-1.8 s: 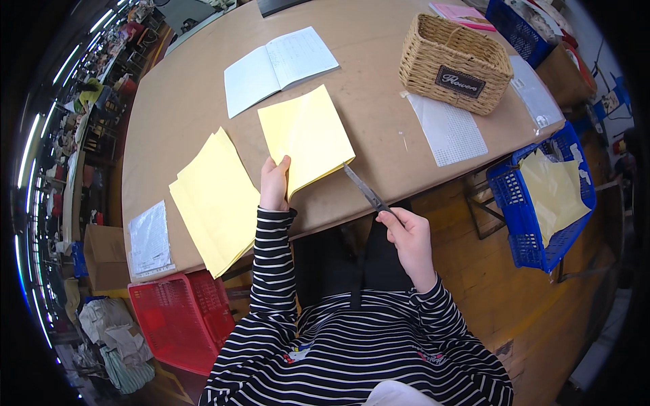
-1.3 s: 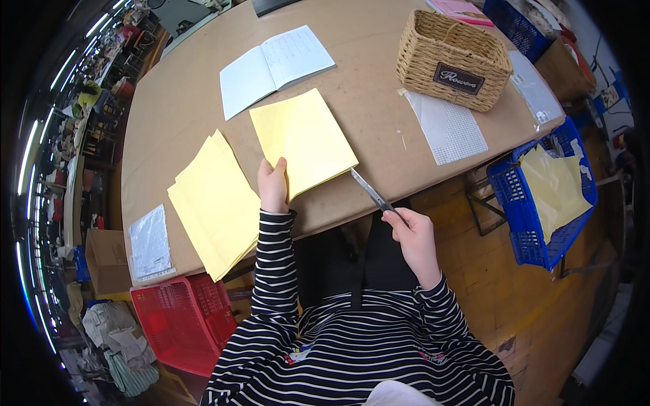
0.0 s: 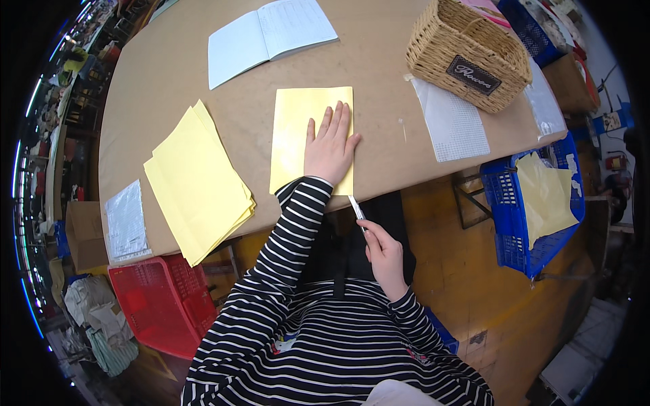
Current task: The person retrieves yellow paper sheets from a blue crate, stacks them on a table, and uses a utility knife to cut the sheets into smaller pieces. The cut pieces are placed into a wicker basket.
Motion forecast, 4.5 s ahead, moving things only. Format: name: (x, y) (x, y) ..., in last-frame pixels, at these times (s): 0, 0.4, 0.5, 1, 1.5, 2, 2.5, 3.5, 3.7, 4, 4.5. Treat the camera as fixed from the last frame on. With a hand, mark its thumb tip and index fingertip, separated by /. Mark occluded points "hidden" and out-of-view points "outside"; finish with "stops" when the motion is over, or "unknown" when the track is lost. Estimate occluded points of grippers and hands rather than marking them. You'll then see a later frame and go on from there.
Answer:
utility knife: (361, 216) (359, 213) (361, 217) (365, 217) (366, 196) (366, 180) (367, 170) (365, 155) (366, 157) (366, 162) (367, 166)
left hand: (357, 135)/(346, 109) (349, 133)/(343, 110) (350, 133)/(346, 110) (350, 134)/(350, 112) (350, 133)/(350, 112) (349, 133)/(348, 111) (348, 133)/(344, 110) (350, 93)/(340, 77) (352, 95)/(345, 80) (357, 97)/(351, 87) (353, 109)/(354, 94)
right hand: (367, 233)/(360, 223) (366, 235)/(361, 222) (368, 236)/(362, 224) (373, 231)/(370, 219) (375, 205)/(369, 194) (371, 193)/(373, 179) (371, 183)/(374, 170) (367, 167)/(371, 153) (367, 170)/(371, 156) (368, 175)/(372, 161) (370, 180)/(374, 166)

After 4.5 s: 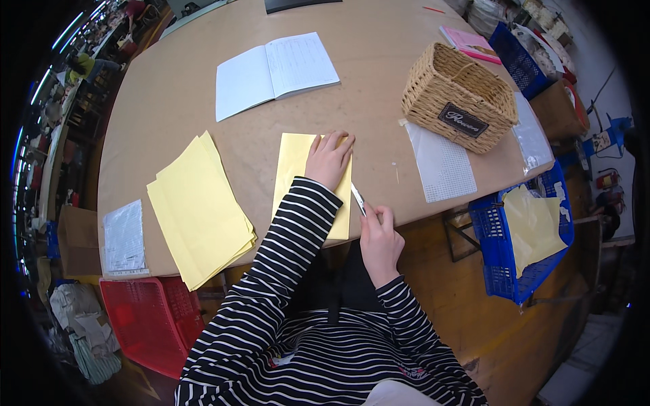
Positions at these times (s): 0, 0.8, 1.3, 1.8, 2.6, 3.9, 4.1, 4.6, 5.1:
utility knife: (362, 206) (383, 140) (387, 155) stops
folded bundle of yellow paper sheets: (313, 185) (314, 184) (308, 180) (322, 190) (353, 213) (354, 214) (361, 217) stops
left hand: (350, 151)/(352, 137) (355, 160)/(343, 122) (333, 198)/(324, 192) (309, 200)/(312, 201) (338, 225)/(337, 227) (347, 229)/(343, 225) (333, 224)/(332, 223) (322, 219)/(328, 225) (333, 219)/(324, 224)
right hand: (364, 219)/(368, 206) (387, 149)/(393, 140) (362, 234)/(362, 217) (342, 219)/(336, 208) (356, 245)/(355, 234) (352, 244)/(353, 237) (362, 242)/(359, 236) (359, 245)/(356, 242) (357, 246)/(361, 232)

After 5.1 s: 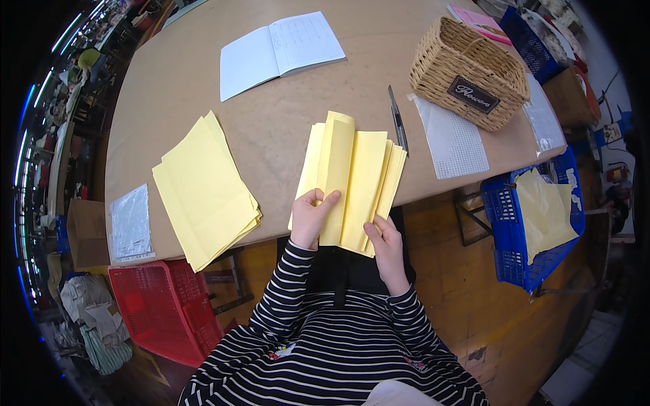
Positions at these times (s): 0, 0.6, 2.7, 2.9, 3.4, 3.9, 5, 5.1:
folded bundle of yellow paper sheets: (372, 191) (365, 173) (335, 168) (332, 156) (332, 159) (350, 170) (366, 185) (365, 176)
bundle of yellow paper half-sheets: (325, 179) (213, 192) stops
left hand: (340, 195)/(331, 201) (198, 208)/(176, 197) (273, 173)/(277, 157) (275, 173)/(277, 155) (317, 185)/(323, 177) (334, 192)/(337, 191) (340, 204)/(342, 198) (341, 203)/(342, 198)
right hand: (365, 224)/(369, 210) (385, 216)/(391, 196) (385, 177)/(390, 157) (387, 179)/(391, 160) (328, 210)/(324, 181) (348, 198)/(372, 166) (358, 209)/(363, 187) (355, 207)/(360, 184)

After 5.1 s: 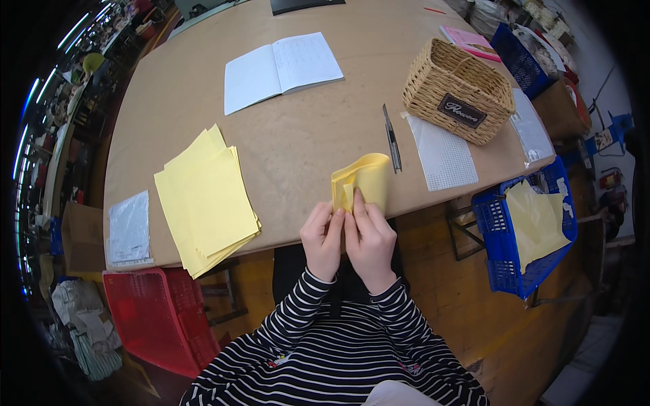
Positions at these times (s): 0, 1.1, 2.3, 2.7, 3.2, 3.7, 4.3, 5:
folded bundle of yellow paper sheets: (361, 187) (347, 190) (333, 186) (338, 185) (336, 179) (329, 191) (331, 184) (330, 184)
left hand: (338, 212)/(339, 207) (321, 191)/(322, 174) (308, 179)/(312, 185) (321, 190)/(324, 179) (324, 196)/(325, 183) (328, 190)/(328, 179) (314, 187)/(308, 188) (314, 190)/(307, 185)
right hand: (352, 216)/(357, 194) (348, 201)/(354, 188) (348, 199)/(359, 174) (353, 198)/(356, 182) (326, 195)/(321, 165) (329, 186)/(330, 180) (344, 202)/(346, 184) (342, 175)/(347, 158)

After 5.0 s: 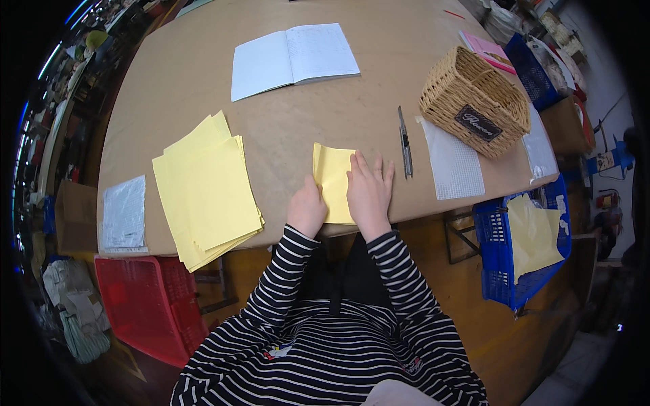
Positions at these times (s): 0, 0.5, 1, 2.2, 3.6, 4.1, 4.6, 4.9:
utility knife: (405, 144) (405, 144) (405, 134) (363, 190) (367, 199) (406, 229) (363, 237) (365, 236)
folded bundle of yellow paper sheets: (337, 183) (341, 186) (334, 177) (336, 180) (334, 178) (323, 168) stops
left hand: (320, 187)/(312, 181) (321, 189)/(315, 183) (314, 176)/(308, 174) (316, 180)/(311, 178) (316, 180)/(310, 179) (305, 172)/(308, 167) (306, 176)/(313, 175) (305, 176)/(311, 175)
right hand: (351, 174)/(356, 157) (342, 195)/(349, 168) (399, 142)/(413, 135) (376, 199)/(368, 185) (377, 210)/(366, 196) (405, 228)/(397, 217) (365, 256)/(357, 252) (365, 254)/(359, 252)

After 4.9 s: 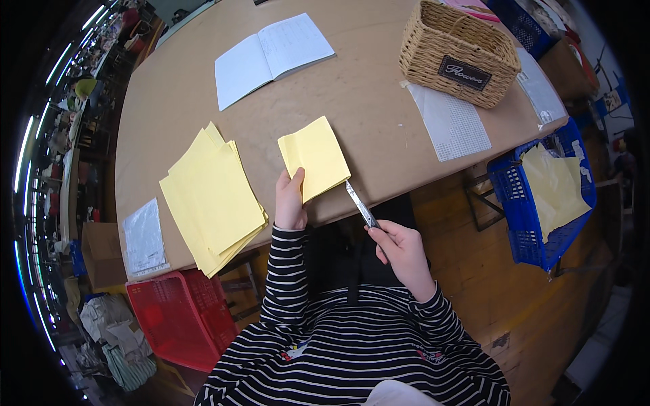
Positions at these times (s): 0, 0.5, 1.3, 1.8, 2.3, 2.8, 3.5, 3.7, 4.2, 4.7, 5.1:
utility knife: (366, 212) (372, 216) (373, 214) (374, 222) (381, 223) (376, 192) (375, 185) (371, 171) (367, 117) (378, 125) (378, 125)
folded bundle of yellow paper sheets: (314, 158) (326, 163) (328, 165) (329, 169) (330, 170) (330, 170) (330, 170) (330, 169) (331, 166) (332, 165) (321, 180)
left hand: (300, 165)/(306, 163) (309, 173)/(298, 169) (346, 146)/(336, 123) (352, 145)/(344, 124) (352, 146)/(345, 125) (351, 146)/(345, 125) (344, 144)/(333, 123) (344, 143)/(332, 123) (354, 145)/(328, 121) (321, 147)/(321, 147) (279, 175)/(285, 165)
right hand: (371, 232)/(366, 231) (373, 226)/(366, 218) (380, 231)/(372, 224) (381, 239)/(372, 233) (390, 235)/(381, 230) (384, 197)/(377, 188) (387, 199)/(384, 184) (382, 182)/(380, 169) (373, 127)/(375, 117) (356, 183)/(356, 166) (359, 198)/(360, 186)

